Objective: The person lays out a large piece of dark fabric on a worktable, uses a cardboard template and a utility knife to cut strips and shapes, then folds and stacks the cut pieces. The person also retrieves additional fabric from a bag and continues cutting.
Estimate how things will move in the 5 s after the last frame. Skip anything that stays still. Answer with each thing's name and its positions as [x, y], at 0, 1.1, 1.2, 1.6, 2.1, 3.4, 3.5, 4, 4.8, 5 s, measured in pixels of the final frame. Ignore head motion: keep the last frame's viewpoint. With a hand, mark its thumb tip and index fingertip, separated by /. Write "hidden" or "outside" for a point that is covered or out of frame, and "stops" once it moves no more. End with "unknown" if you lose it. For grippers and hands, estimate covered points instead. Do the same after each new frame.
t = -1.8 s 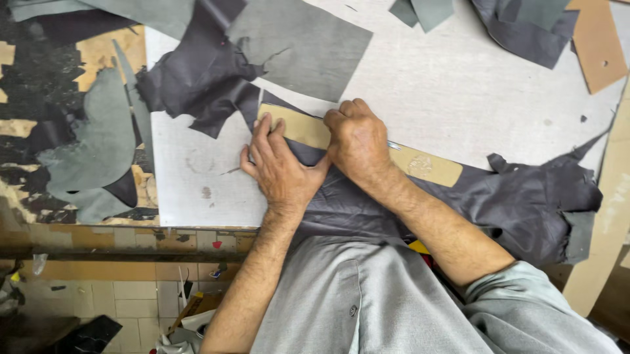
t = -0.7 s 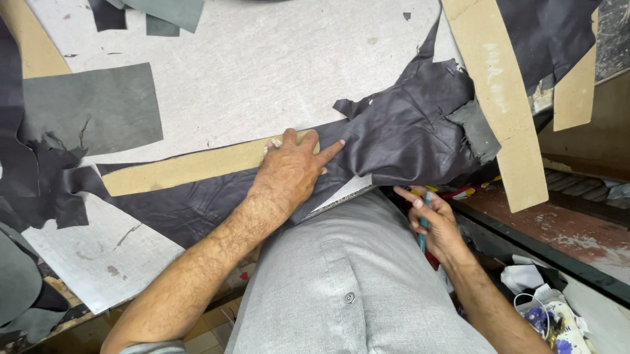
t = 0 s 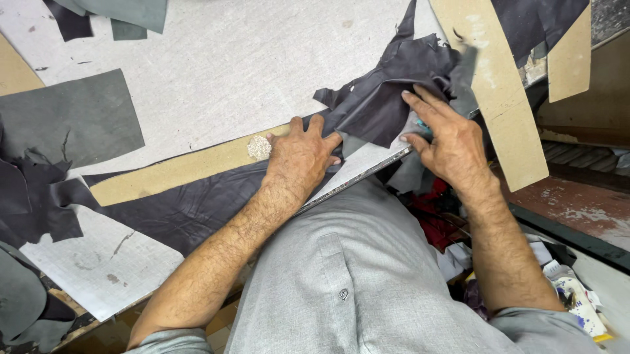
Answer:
short tan cardboard template: [200, 164] [200, 164] [200, 164] [200, 164] [200, 164] [185, 146] [188, 147] [216, 142] [336, 97] [338, 93]
teal utility knife: [421, 123] [496, 121] [462, 121] [486, 50] [321, 102] [262, 132] [293, 126] [362, 105] [439, 71] [437, 68]
large dark fabric piece: [340, 133] [349, 135] [348, 139] [357, 131] [329, 145] stops
left hand: [339, 165]/[334, 139] [344, 163]/[365, 114] [333, 170]/[356, 122] [313, 167]/[334, 122] [66, 194]/[109, 175] [62, 158]/[106, 154] [73, 163]/[110, 158] [174, 163]/[172, 137] [260, 127]/[250, 102] [258, 123]/[254, 106]
right hand: [404, 141]/[409, 96] [450, 136]/[487, 112] [451, 111]/[465, 110] [459, 54]/[485, 55] [325, 115]/[321, 97] [224, 136]/[212, 133] [252, 132]/[243, 130] [342, 101]/[337, 90] [418, 73]/[417, 56] [417, 66]/[417, 52]

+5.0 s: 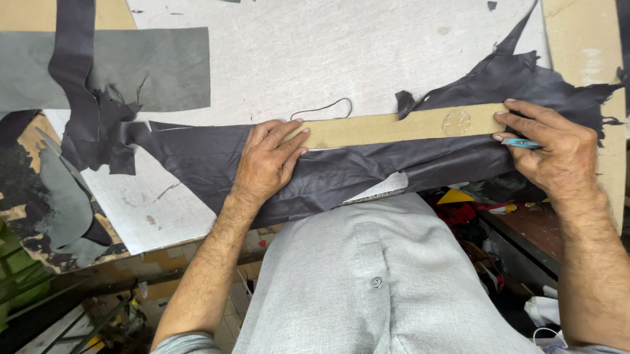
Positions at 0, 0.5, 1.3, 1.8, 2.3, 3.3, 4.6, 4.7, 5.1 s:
short tan cardboard template: [396, 128] [402, 129] [424, 132] [417, 137] [417, 137] [417, 137] [417, 137] [417, 137] [417, 132]
teal utility knife: [522, 144] [536, 147] [499, 172] [404, 161] [629, 142] outside outside outside [583, 123]
long cardboard template with white writing: [589, 59] [589, 59] [589, 59] [589, 59] [589, 59] [628, 51] outside stops
left hand: [305, 153]/[306, 134] [330, 154]/[335, 135] [358, 179]/[344, 141] [346, 189]/[332, 145] [383, 181]/[372, 135] [563, 176]/[575, 137] [576, 178]/[578, 127] [568, 176]/[576, 131] [445, 158]/[461, 140]
right hand: [497, 134]/[502, 119] [514, 136]/[523, 122] [421, 163]/[407, 152] [344, 171]/[337, 157] [549, 146]/[531, 133] outside outside outside [583, 124]/[582, 118]

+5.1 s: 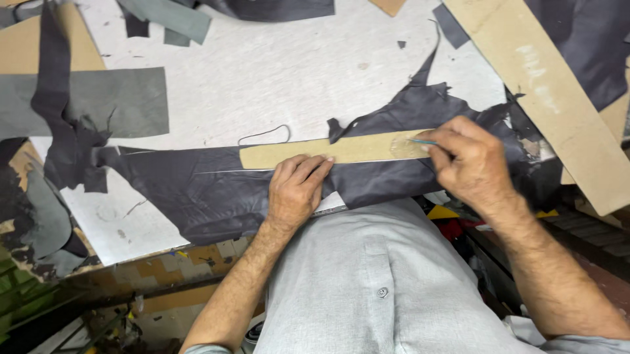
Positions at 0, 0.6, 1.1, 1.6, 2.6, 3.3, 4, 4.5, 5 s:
teal utility knife: [427, 143] [382, 132] [574, 120] [588, 137] [581, 147] [607, 104] [523, 138] [500, 143] [496, 180]
left hand: [320, 173]/[329, 157] [316, 165]/[318, 149] [338, 159]/[341, 144] [383, 163]/[397, 148] [454, 168]/[460, 139] [461, 147]/[461, 132] [493, 146]/[499, 124] [483, 149]/[491, 128] [452, 164]/[457, 139]
right hand: [429, 143]/[425, 138] [327, 135]/[323, 132] [492, 114]/[493, 118] [559, 132]/[571, 125] [505, 153]/[498, 145] [520, 113]/[512, 107] [519, 142]/[530, 124] [494, 131]/[501, 126] [487, 177]/[494, 161]

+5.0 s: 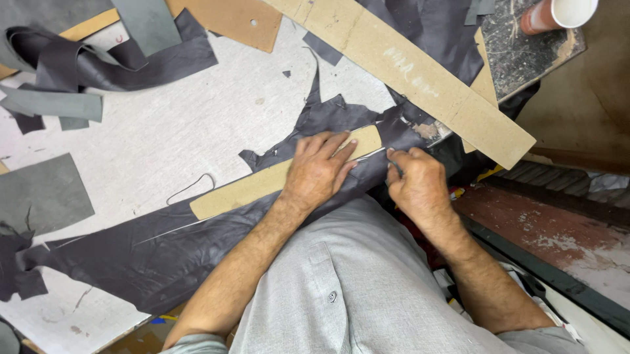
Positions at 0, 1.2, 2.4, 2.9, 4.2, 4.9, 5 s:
teal utility knife: [398, 168] hidden [174, 217] outside [211, 10] stops
long dark fabric strip: hidden [246, 121] [219, 114] [240, 81] [123, 106] stops
long gray-backed dark fabric strip: hidden outside outside outside outside [113, 177] [116, 148]
left hand: [355, 166]/[352, 143] [103, 221]/[60, 219] [85, 214]/[81, 212] [224, 190]/[230, 173] outside [86, 248]/[93, 252] [96, 232]/[97, 239]
right hand: [390, 167]/[391, 152] [304, 70]/[314, 61] [152, 232]/[162, 228] outside [41, 132]/outside [272, 130]/[275, 136] [288, 80]/[288, 85]

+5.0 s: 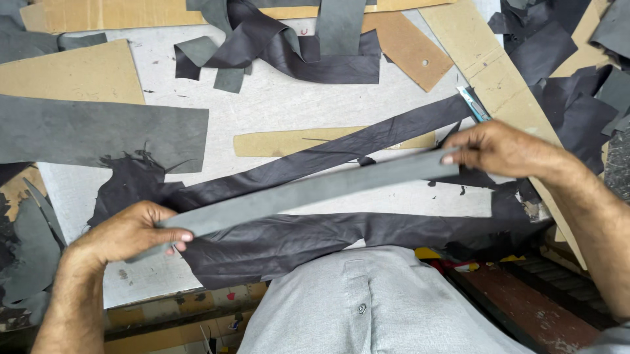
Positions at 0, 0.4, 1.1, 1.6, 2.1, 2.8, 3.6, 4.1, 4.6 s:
long gray-backed dark fabric strip: [310, 191] [316, 147] [359, 90] stops
dark fabric strip with gray back: [295, 57] [295, 57] [339, 112] [358, 142] [337, 146] stops
dark fabric strip with gray back: [236, 47] [236, 47] [236, 47] [236, 47] [236, 47] [320, 172] [338, 153] stops
dark fabric strip with gray back: [330, 70] [330, 70] [330, 70] [330, 70] [330, 70] [330, 70] [294, 52] [302, 233] [343, 167]
left hand: [193, 237]/[187, 242] [181, 191]/[159, 196] [307, 84]/[321, 65] [215, 175]/[217, 168] [198, 161]/[213, 140] [303, 222]/[305, 212] [268, 68]/[272, 39] [273, 254]/[290, 232] [277, 194]/[270, 193]
right hand: [448, 163]/[440, 164] [460, 92]/[471, 69] [375, 150]/[379, 147] [492, 104]/[499, 79] [438, 101]/[446, 80] [337, 120]/[327, 111] [389, 129]/[393, 109] [323, 247]/[328, 222] [405, 160]/[399, 132]

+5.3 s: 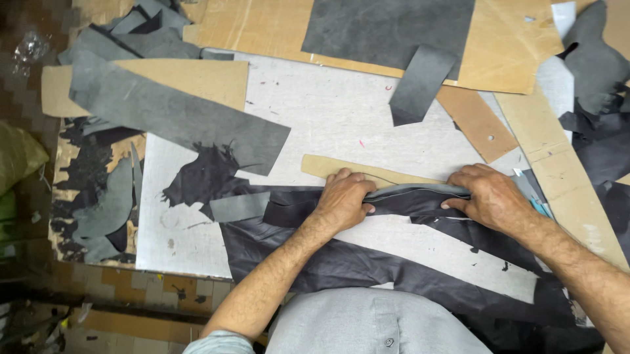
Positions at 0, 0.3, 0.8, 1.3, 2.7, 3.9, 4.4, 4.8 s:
short tan cardboard template: [394, 178] [394, 178] [393, 187] [363, 158] hidden [400, 127] stops
large dark fabric piece: [394, 270] [394, 270] [394, 270] [394, 270] [373, 274] [353, 198] [340, 207] [396, 241]
long gray-backed dark fabric strip: [394, 192] [357, 203] [237, 71] [115, 15] hidden hidden hidden hidden
dark fabric strip with gray back: [399, 202] [389, 192] [278, 71] [133, 21] hidden hidden hidden hidden
dark fabric strip with gray back: [404, 205] [389, 195] [267, 75] [132, 19] hidden hidden hidden hidden
dark fabric strip with gray back: [408, 197] [377, 198] [177, 86] [101, 7] hidden hidden hidden hidden
left hand: [372, 212]/[374, 189] [360, 190]/[372, 171] [240, 19]/outside [63, 21]/outside [254, 232]/[232, 227] [196, 194]/[149, 170] [226, 218]/[204, 188] [294, 247]/[271, 213]
right hand: [443, 208]/[447, 184] [463, 207]/[466, 188] [373, 206]/[396, 175] [359, 190]/[381, 161] [476, 304]/[504, 291] unknown

